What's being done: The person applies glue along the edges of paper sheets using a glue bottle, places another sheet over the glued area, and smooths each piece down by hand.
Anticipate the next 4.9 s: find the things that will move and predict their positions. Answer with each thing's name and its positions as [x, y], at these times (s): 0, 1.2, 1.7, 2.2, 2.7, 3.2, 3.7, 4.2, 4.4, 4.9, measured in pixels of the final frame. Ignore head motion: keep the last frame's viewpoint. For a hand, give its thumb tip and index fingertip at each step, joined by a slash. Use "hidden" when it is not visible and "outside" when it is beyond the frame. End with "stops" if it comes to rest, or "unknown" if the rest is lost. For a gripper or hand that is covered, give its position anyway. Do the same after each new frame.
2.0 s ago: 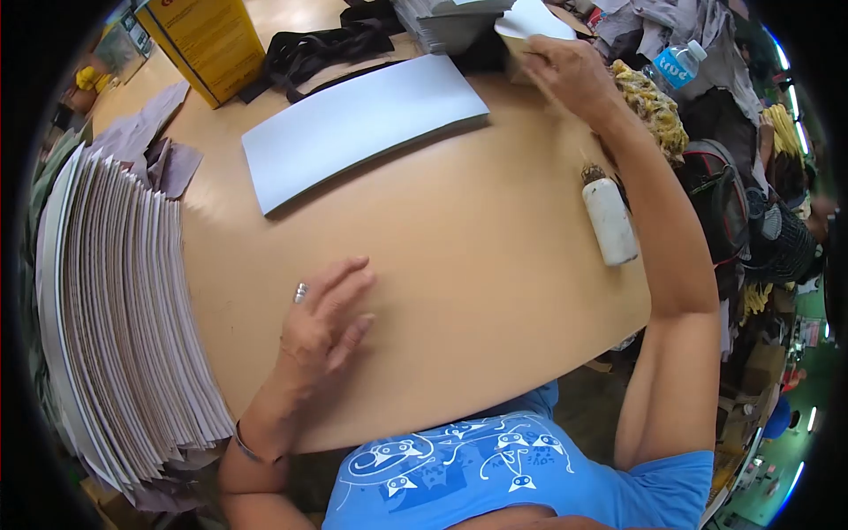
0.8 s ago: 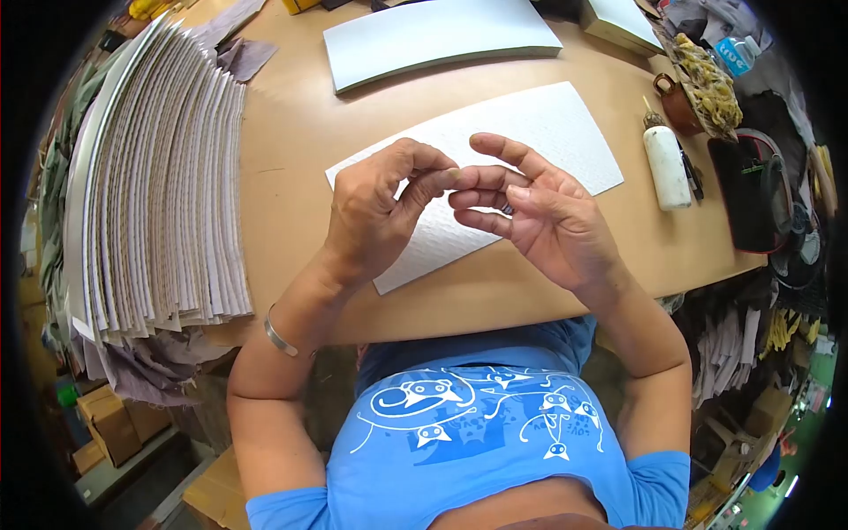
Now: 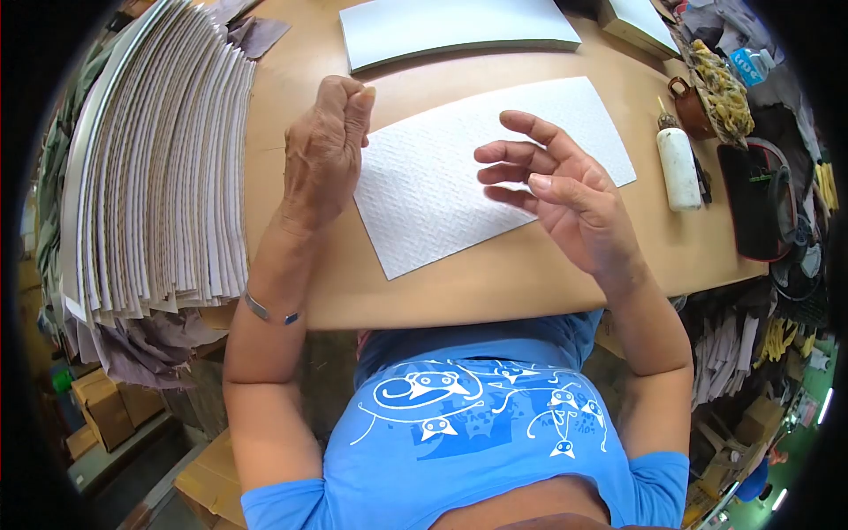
pale blue sheet with gray reverse: [457, 24] [457, 24] [446, 13] [446, 95] [471, 138] stops
left hand: [373, 91]/[364, 107] [332, 76]/[334, 115] [340, 75]/[336, 113] [312, 70]/[314, 108] [321, 74]/[321, 105] [324, 80]/[320, 89] [320, 66]/[321, 104] [323, 86]/[311, 90] [307, 97]/[289, 85] [281, 77]/[272, 79]
right hand: [532, 177]/[503, 117] [497, 44]/[488, 12] [493, 26]/[495, 26] [537, 74]/[527, 65] [526, 172]/[523, 157] [528, 172]/[525, 158] [529, 172]/[525, 157] [526, 172]/[519, 155] stops

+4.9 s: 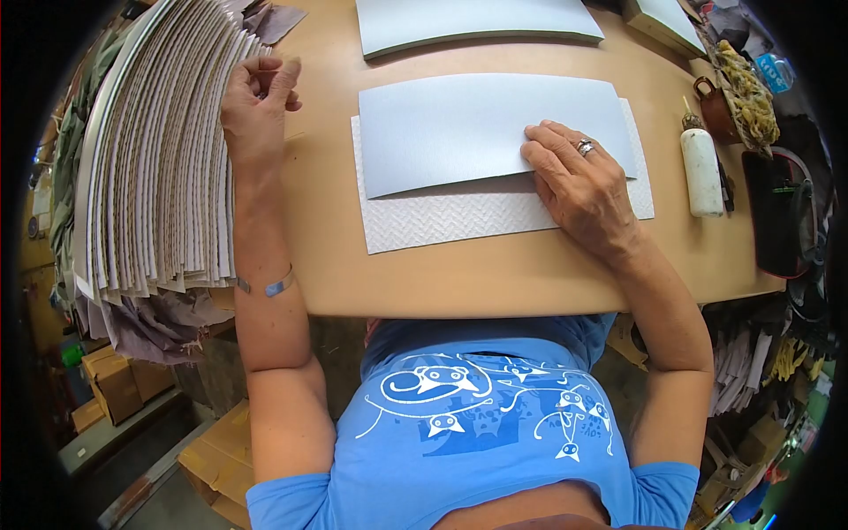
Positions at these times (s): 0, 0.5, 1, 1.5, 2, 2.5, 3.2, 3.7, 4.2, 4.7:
pale blue sheet with gray reverse: [493, 129] [498, 133] [520, 162] [547, 168] stops
white glue bottle: [701, 170] [701, 170] [701, 170] [723, 165] [718, 159] [710, 149] [708, 151] [709, 162] [711, 180] [717, 224]
left hand: [293, 63]/[284, 65] [342, 89]/[343, 90] [398, 132]/[409, 97] [490, 143]/[504, 125] [564, 186]/[580, 136] [562, 185]/[581, 138] [560, 187]/[582, 141] [559, 185]/[582, 141] stops
right hand: [541, 167]/[534, 146] [543, 176]/[535, 156] [648, 185]/[668, 157] [730, 187]/[736, 165] [735, 171]/[739, 145] [721, 169]/[734, 134] [717, 173]/[730, 134] [719, 183]/[731, 146] [720, 201]/[734, 165] [723, 247]/[742, 212]

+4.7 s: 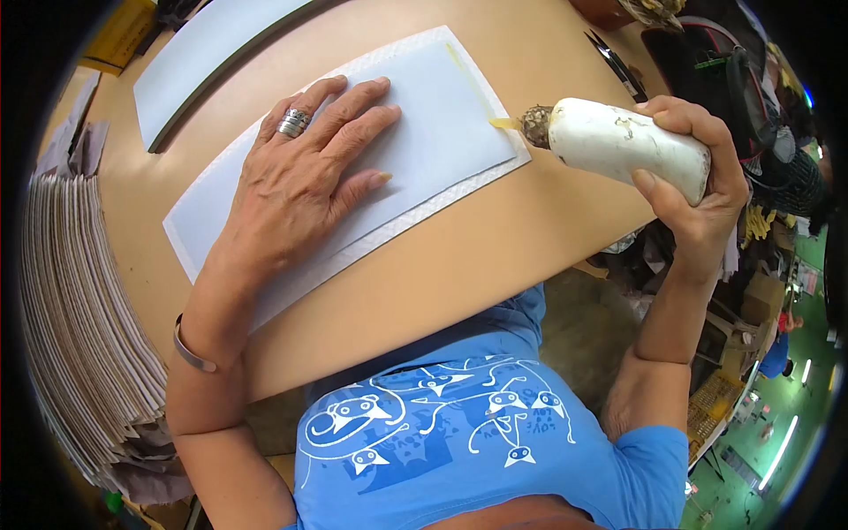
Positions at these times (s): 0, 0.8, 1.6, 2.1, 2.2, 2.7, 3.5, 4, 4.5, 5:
pale blue sheet with gray reverse: [355, 170] [355, 172] [349, 174] [344, 179] [340, 184] [315, 200] [285, 219] [281, 218] [273, 219] [334, 203]
white glue bottle: [623, 146] [601, 100] [621, 198] [594, 243] [594, 242] [525, 274] [388, 323] [282, 363] [369, 233] [596, 105]
left hand: [377, 174]/[386, 111] [379, 174]/[386, 110] [372, 172]/[387, 106] [308, 159]/[327, 136] [300, 163]/[322, 143] [292, 175]/[331, 148] [261, 173]/[296, 145] [251, 174]/[289, 150] [250, 178]/[285, 153] [310, 161]/[342, 143]
right hand: [642, 174]/[660, 115] [618, 114]/[634, 66] [637, 226]/[669, 180] [603, 269]/[649, 228] [604, 270]/[654, 228] [543, 302]/[597, 260] [427, 347]/[437, 321] [330, 382]/[301, 357] [403, 262]/[410, 158] [631, 121]/[642, 93]

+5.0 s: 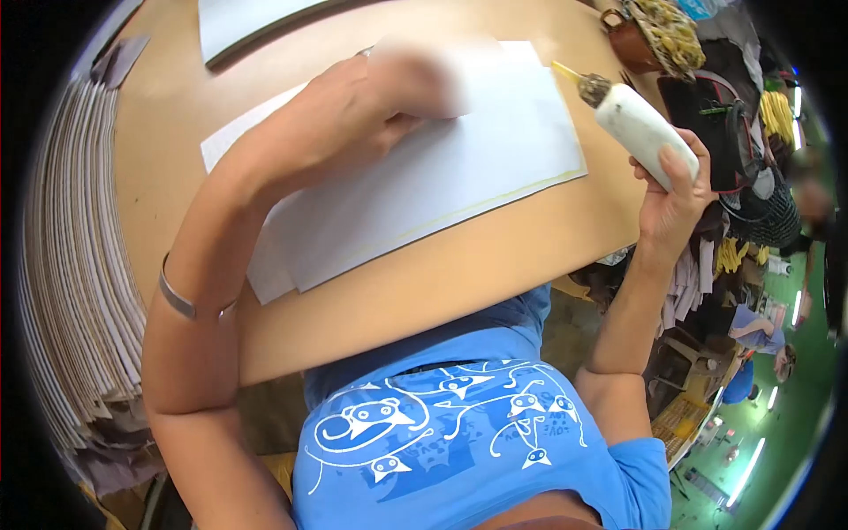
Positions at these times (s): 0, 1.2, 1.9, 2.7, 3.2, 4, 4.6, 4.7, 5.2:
pale blue sheet with gray reverse: [424, 162] [434, 156] [425, 156] [406, 165] [400, 167] [392, 184] [402, 165] [404, 161] [401, 154]
white glue bottle: [643, 131] [621, 131] [619, 129] [523, 134] [431, 143] [330, 160] [357, 198] [364, 205] [402, 312]
left hand: [412, 116]/[446, 109] [402, 124]/[431, 111] [274, 179]/[279, 148] [256, 188]/[248, 158] [257, 190]/[237, 145] [218, 157]/[209, 149] stops
right hand: [667, 147]/[673, 128] [631, 144]/[655, 125] [626, 140]/[656, 120] [536, 164]/[575, 107] [448, 177]/[474, 96] [351, 192]/[334, 95] [389, 239]/[369, 140] [402, 249]/[378, 145] [412, 361]/[444, 293]

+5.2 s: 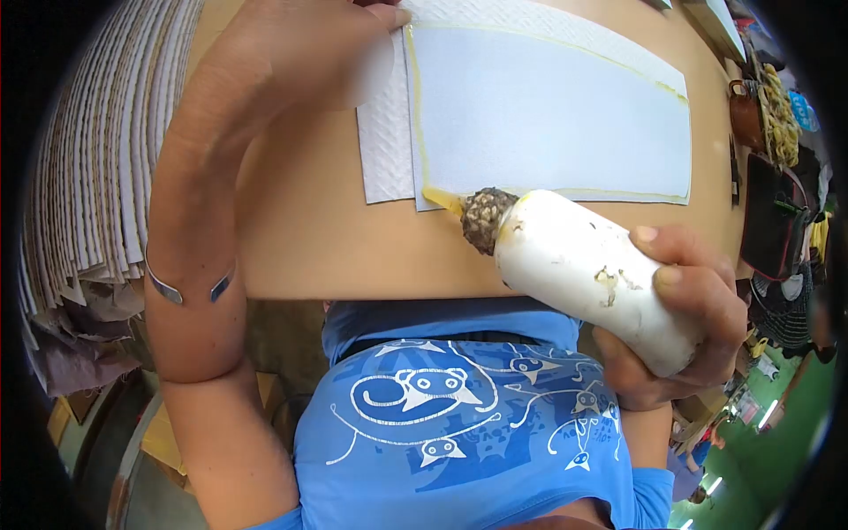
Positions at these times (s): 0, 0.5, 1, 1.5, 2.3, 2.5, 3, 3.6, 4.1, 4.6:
pale blue sheet with gray reverse: [554, 113] [553, 117] [545, 121] [554, 114] [580, 114] [580, 114] [595, 117] [592, 109] [584, 101] [583, 97]
white glue bottle: [596, 272] [630, 278] [708, 273] [712, 230] [731, 186] [734, 190] stops
left hand: [403, 12]/outside [412, 13]/outside [390, 19]/outside [395, 14]/outside [396, 206]/[399, 151] [392, 190]/[407, 140] [401, 164]/[429, 128] [415, 129]/[435, 104] [391, 123]/[406, 95] [374, 88]/[365, 81]
right hand: [571, 328]/[665, 269] [622, 326]/[691, 280] [711, 307]/[752, 283] [703, 269]/[748, 243] [720, 213]/[747, 205] [717, 212]/[742, 202] [681, 213]/[718, 181] [680, 203]/[712, 175] [688, 208]/[718, 185] [691, 209]/[719, 181]

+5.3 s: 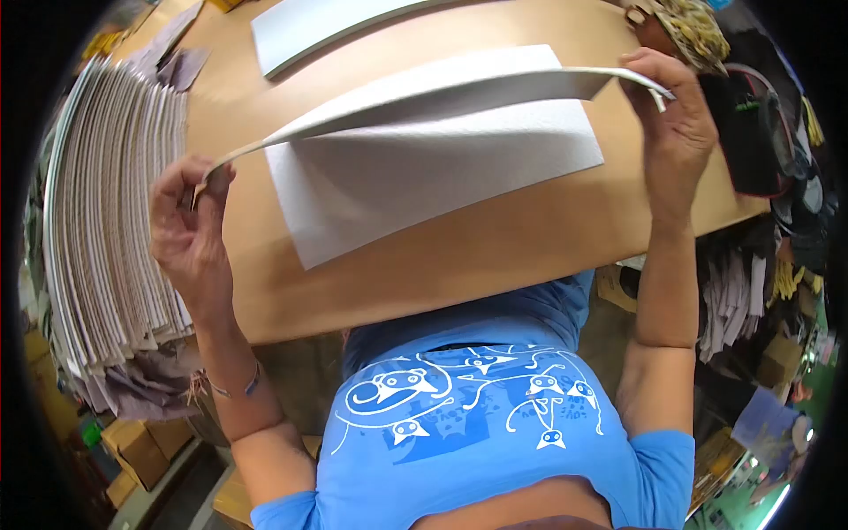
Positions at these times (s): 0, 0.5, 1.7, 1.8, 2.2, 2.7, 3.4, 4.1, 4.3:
pale blue sheet with gray reverse: [444, 95] [428, 86] [435, 154] [435, 155] [443, 150] [440, 152] [437, 154] [441, 148] [419, 147]
left hand: [217, 176]/[205, 166] [198, 149]/[181, 127] [276, 155]/[252, 143] [277, 156]/[253, 144] [274, 154]/[251, 142] [276, 153]/[251, 142] [278, 150]/[253, 143] [274, 155]/[250, 146] [273, 155]/[251, 146]
right hand: [627, 84]/[635, 68] [633, 41]/[627, 3] [566, 83]/[564, 52] [567, 81]/[568, 54] [563, 83]/[568, 54] stops

